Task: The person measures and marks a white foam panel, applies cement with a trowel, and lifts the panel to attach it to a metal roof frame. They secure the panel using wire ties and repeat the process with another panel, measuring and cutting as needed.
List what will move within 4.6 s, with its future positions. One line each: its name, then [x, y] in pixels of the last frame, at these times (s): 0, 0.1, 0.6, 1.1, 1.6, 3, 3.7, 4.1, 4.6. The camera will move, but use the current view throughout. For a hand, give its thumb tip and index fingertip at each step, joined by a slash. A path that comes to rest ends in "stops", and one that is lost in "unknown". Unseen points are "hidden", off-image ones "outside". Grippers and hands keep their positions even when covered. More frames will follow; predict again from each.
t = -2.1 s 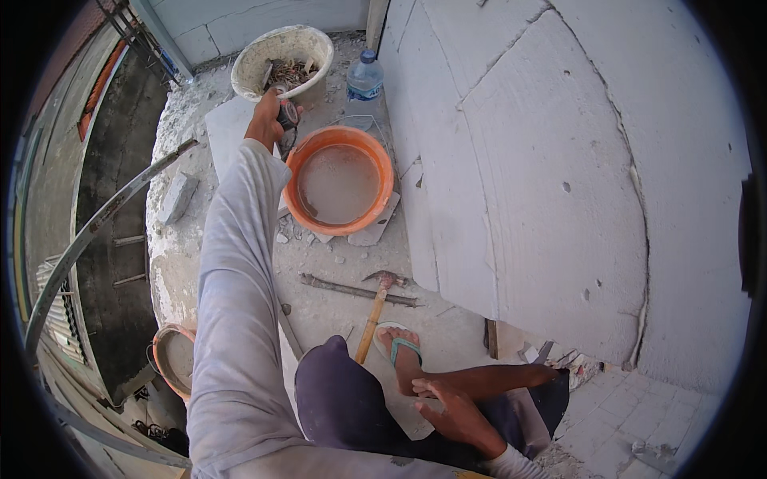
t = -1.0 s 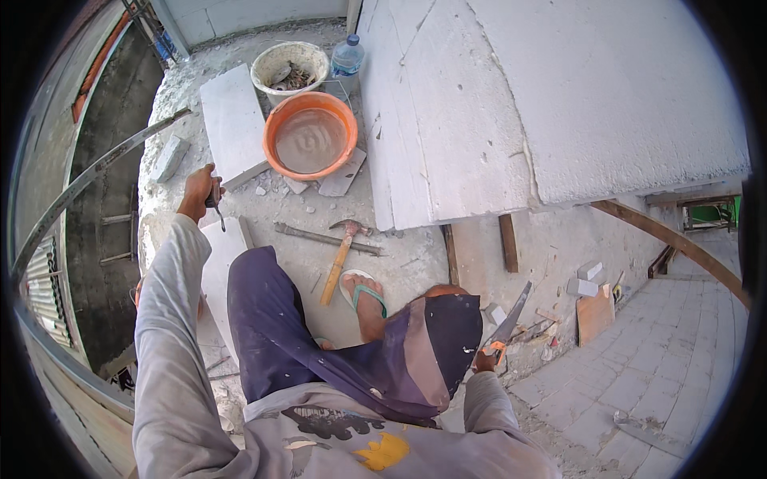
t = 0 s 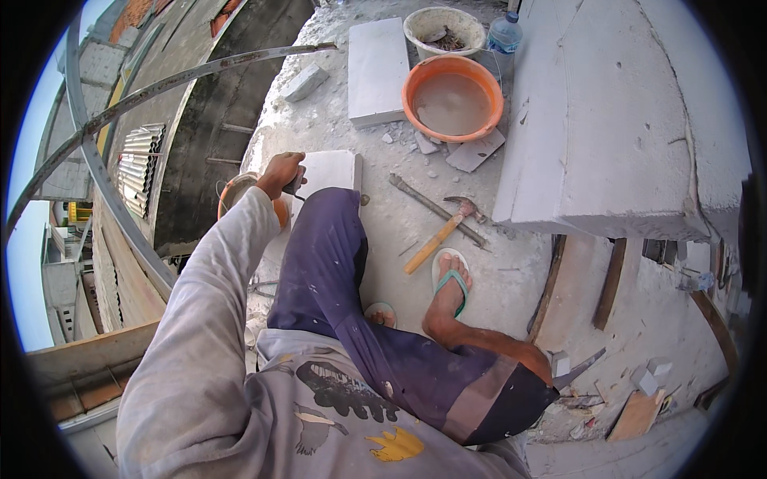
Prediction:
orange and black tape measure: [292, 182] [292, 184] [298, 193] [302, 189] hidden hidden [305, 278] stops
white foam block panel: [376, 69] [376, 69] [376, 69] [376, 69] [376, 69] [366, 65] [352, 145] [342, 152] [314, 151]
left hand: [303, 155]/[305, 159] [303, 156]/[304, 160] [313, 187]/[311, 190] [324, 191]/[324, 185] [331, 251]/[320, 240] [337, 261]/[318, 248] [303, 185]/[332, 177] [305, 214]/[321, 201] [322, 267]/[281, 235]
right hand: [520, 373]/[532, 377] [519, 369]/[530, 373] [508, 336]/[516, 332] [366, 115]/[381, 95] [391, 94]/[426, 94] [352, 75]/[373, 80] [356, 133]/[372, 141] [363, 147]/[375, 160] [326, 114]/[343, 137]

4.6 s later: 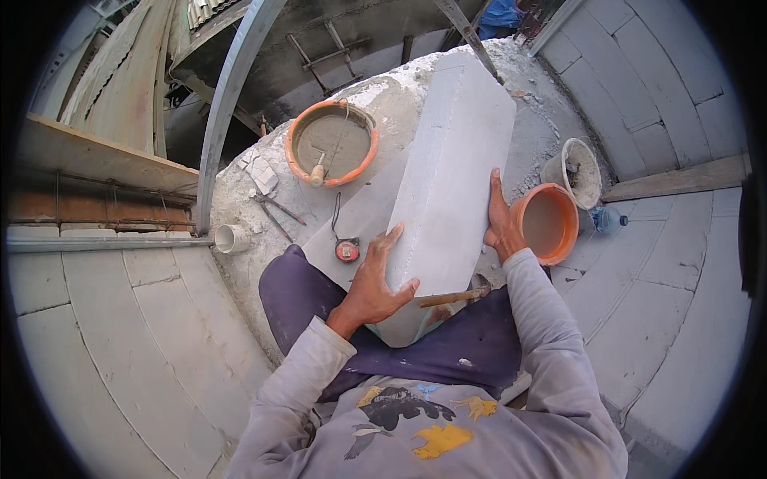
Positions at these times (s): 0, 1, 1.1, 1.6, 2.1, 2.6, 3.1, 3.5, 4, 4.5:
orange and black tape measure: [346, 250] [346, 250] [346, 250] [341, 248] [353, 240] [346, 242] [339, 220] [344, 215] [344, 209] [345, 208]
white foam block panel: [453, 174] [427, 198] [430, 196] [427, 192] [433, 191] stops
left hand: [416, 286]/[393, 225] [392, 242]/[380, 252] [395, 244]/[386, 252] [353, 255]/[337, 237] [364, 238]/[348, 232] [360, 244]/[351, 235] [343, 217]/[342, 217] [348, 213]/[349, 210] stops
right hand: [496, 170]/[471, 180] [409, 171]/[420, 159] [406, 171]/[420, 158] [402, 192]/[397, 169] [372, 227]/[366, 217] [398, 212]/[402, 212] [422, 180]/[424, 173] [412, 181]/[413, 176] stops

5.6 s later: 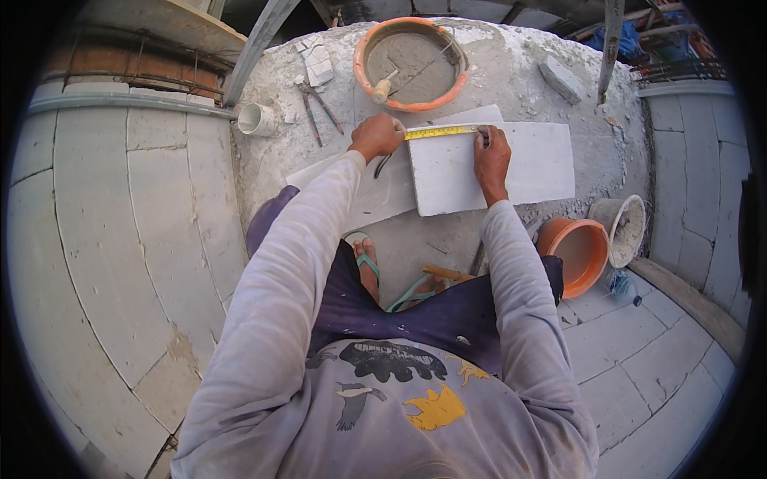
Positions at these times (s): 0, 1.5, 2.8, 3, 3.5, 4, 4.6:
orange and black tape measure: [397, 133] [406, 196] [347, 184] [340, 185] hidden hidden hidden
white foam block panel: [491, 168] [491, 168] [491, 168] [491, 168] [495, 159] [494, 159] [508, 166]
orange-handled hand saw: hidden hidden [384, 352] [385, 352] [454, 376] [581, 260] [553, 221]
left hand: [398, 135]/[402, 134] [408, 195]/[407, 193] [372, 147]/[346, 130] [412, 139]/[380, 113] [436, 136]/[402, 100] [436, 141]/[402, 117] [462, 142]/[439, 107]
right hand: [479, 134]/[482, 129] [483, 188]/[488, 184] [375, 331]/[378, 334] [388, 322]/[391, 339] [455, 376]/[462, 380] [575, 345]/[600, 315] [549, 313]/[562, 285]

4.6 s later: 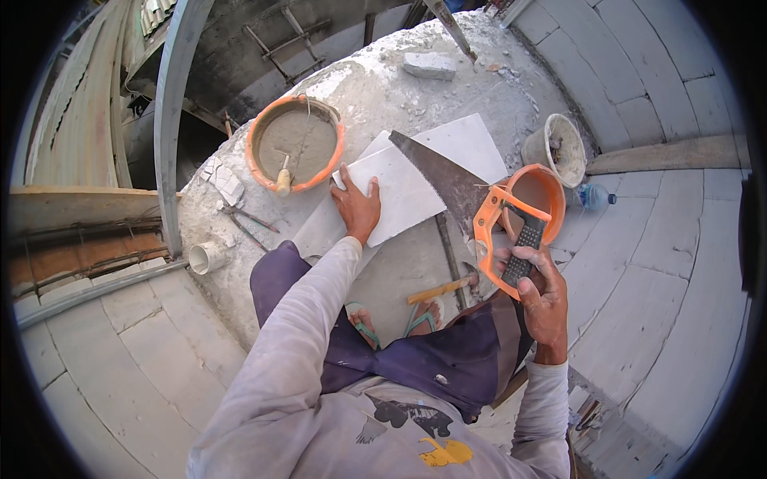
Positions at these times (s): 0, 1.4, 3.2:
white foam block panel: [422, 175] [432, 165] [447, 154]
orange-handled hand saw: [470, 206] [436, 168] [441, 169]
left hand: [374, 181]/[337, 165] [397, 158]/[365, 136] [408, 149]/[409, 124]
right hand: [513, 282]/[515, 250] [451, 196]/[453, 184] [448, 198]/[454, 179]

